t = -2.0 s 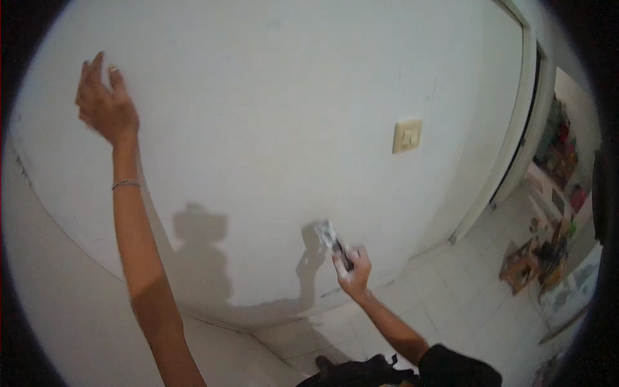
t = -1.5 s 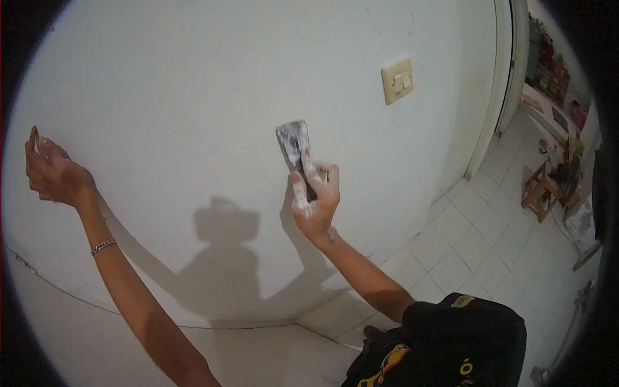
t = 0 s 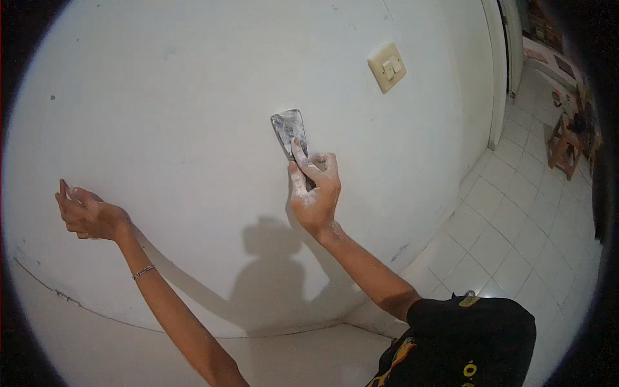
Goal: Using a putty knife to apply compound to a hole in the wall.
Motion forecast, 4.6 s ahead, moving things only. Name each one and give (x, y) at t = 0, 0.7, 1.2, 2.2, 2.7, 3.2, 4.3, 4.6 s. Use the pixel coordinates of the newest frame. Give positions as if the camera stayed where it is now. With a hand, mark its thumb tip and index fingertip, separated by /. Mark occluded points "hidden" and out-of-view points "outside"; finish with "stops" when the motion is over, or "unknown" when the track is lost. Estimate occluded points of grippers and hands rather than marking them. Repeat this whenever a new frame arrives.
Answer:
metal putty knife with black handle: (295, 149) (292, 151) (301, 124) (309, 181) (299, 162) (289, 87) (298, 189) (294, 178)
right hand: (298, 179)/(296, 154) (291, 168)/(292, 144) (299, 150)/(304, 126) (308, 185)/(304, 163) (298, 176)/(297, 157) (289, 115)/(290, 88) (301, 200)/(295, 180) (301, 200)/(292, 179)

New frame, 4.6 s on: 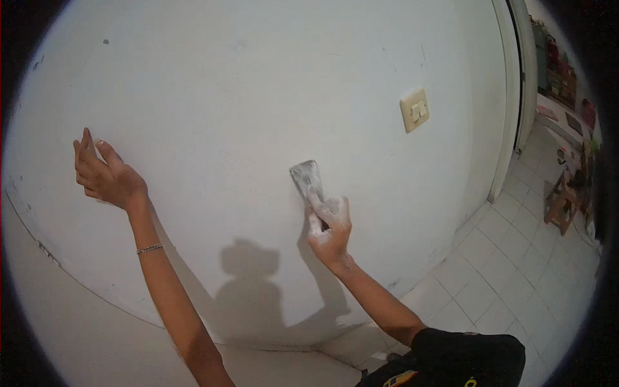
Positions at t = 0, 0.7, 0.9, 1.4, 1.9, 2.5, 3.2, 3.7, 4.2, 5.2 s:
metal putty knife with black handle: (311, 194) (312, 202) (307, 184) (303, 177) (313, 194) (312, 205) (303, 223) (302, 214) (298, 206) (299, 211)
right hand: (313, 217)/(310, 195) (311, 211)/(309, 186) (309, 208)/(306, 184) (305, 206)/(304, 181) (313, 212)/(312, 191) (318, 225)/(315, 207) (305, 231)/(298, 213) (309, 229)/(300, 211) (308, 228)/(297, 207) (315, 225)/(298, 211)

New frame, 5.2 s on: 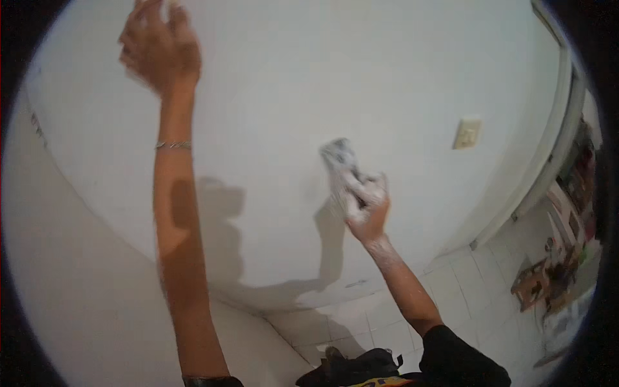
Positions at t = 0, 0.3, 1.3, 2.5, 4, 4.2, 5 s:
metal putty knife with black handle: (346, 172) (364, 150) (348, 251) (411, 310) (317, 189) (294, 182) (274, 167)
left hand: (182, 7)/outside outside (313, 286)/(307, 278) (355, 362)/(353, 362) (312, 344)/(313, 340) (317, 338)/(318, 334) (330, 329)/(328, 326)
right hand: (355, 192)/(347, 172) (354, 171)/(359, 152) (350, 257)/(347, 250) (411, 317)/(411, 315) (321, 194)/(317, 175) (311, 197)/(306, 178) (287, 189)/(286, 167)

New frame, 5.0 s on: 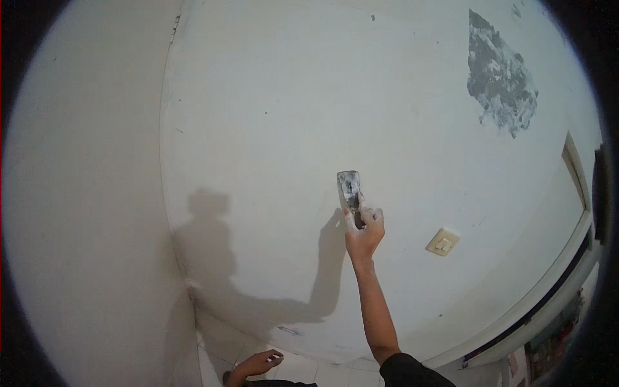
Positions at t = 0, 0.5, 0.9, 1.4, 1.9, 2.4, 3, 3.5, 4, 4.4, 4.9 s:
metal putty knife with black handle: (352, 199) (347, 208) (344, 193) (341, 202) (335, 193) (330, 184) (328, 169) (332, 173) (332, 188) (334, 168) (331, 168)
left hand: (283, 359)/(280, 356) (283, 356)/(281, 354) (284, 356)/(282, 355) (283, 356)/(281, 354) (283, 355)/(282, 354) (282, 355)/(281, 354) (278, 359)/(276, 357) (274, 354)/(274, 352) (271, 351)/(272, 348) stops
right hand: (349, 221)/(361, 205) (343, 218)/(355, 202) (341, 214)/(353, 196) (339, 212)/(349, 193) (334, 209)/(344, 190) (328, 206)/(338, 187) (323, 193)/(336, 177) (327, 187)/(342, 171) (326, 197)/(341, 181) (327, 189)/(341, 172) (326, 180)/(339, 163)

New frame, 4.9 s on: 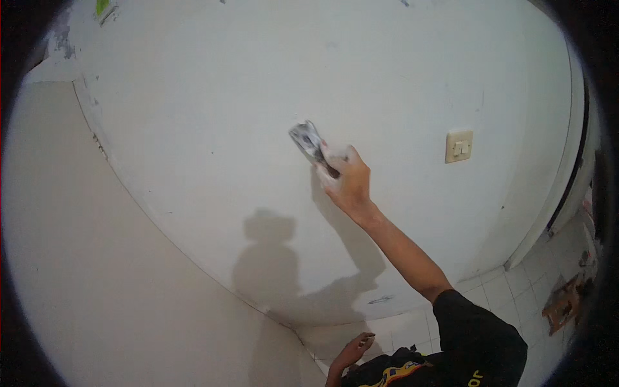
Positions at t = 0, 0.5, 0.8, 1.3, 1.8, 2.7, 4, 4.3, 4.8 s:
metal putty knife with black handle: (315, 150) (334, 146) (327, 116) (323, 117) (314, 130) (309, 155) (352, 160) (373, 177) (375, 151)
left hand: (373, 340)/(373, 335) (371, 340)/(372, 336) (368, 338)/(370, 335) (353, 319)/(355, 314) (291, 284)/(289, 277) (276, 211)/(261, 186) (269, 215)/(256, 190) stops
right hand: (319, 165)/(319, 141) (339, 171)/(342, 148) (336, 146)/(340, 120) (326, 132)/(332, 108) (317, 140)/(315, 118) (324, 177)/(318, 161) (356, 180)/(361, 160) (371, 183)/(377, 165) (388, 169)/(384, 148)

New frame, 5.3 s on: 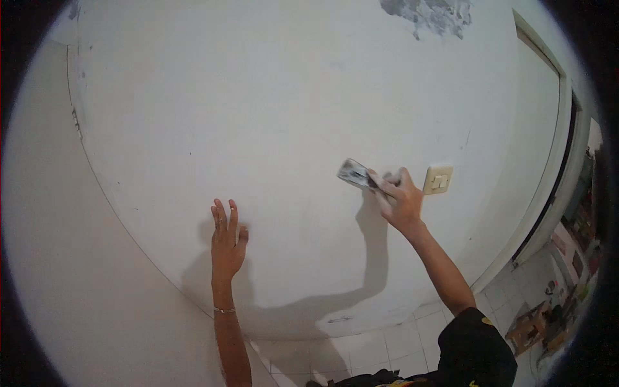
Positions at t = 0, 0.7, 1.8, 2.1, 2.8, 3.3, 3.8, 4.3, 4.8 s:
metal putty knife with black handle: (368, 181) (360, 179) (365, 165) (358, 177) (368, 308) hidden hidden hidden hidden
left hand: (244, 227)/(232, 200) (242, 226)/(233, 201) (250, 228)/(238, 202) (249, 229)/(238, 202) (289, 71)/(278, 33) (352, 264)/(372, 253) (384, 236)/(400, 220) (386, 132)/(396, 91) (357, 168)/(373, 145)
right hand: (372, 187)/(366, 166) (369, 193)/(367, 173) (371, 181)/(372, 157) (357, 179)/(361, 156) (366, 313)/(372, 306) outside (417, 368)/(420, 366) outside (417, 375)/(417, 374)

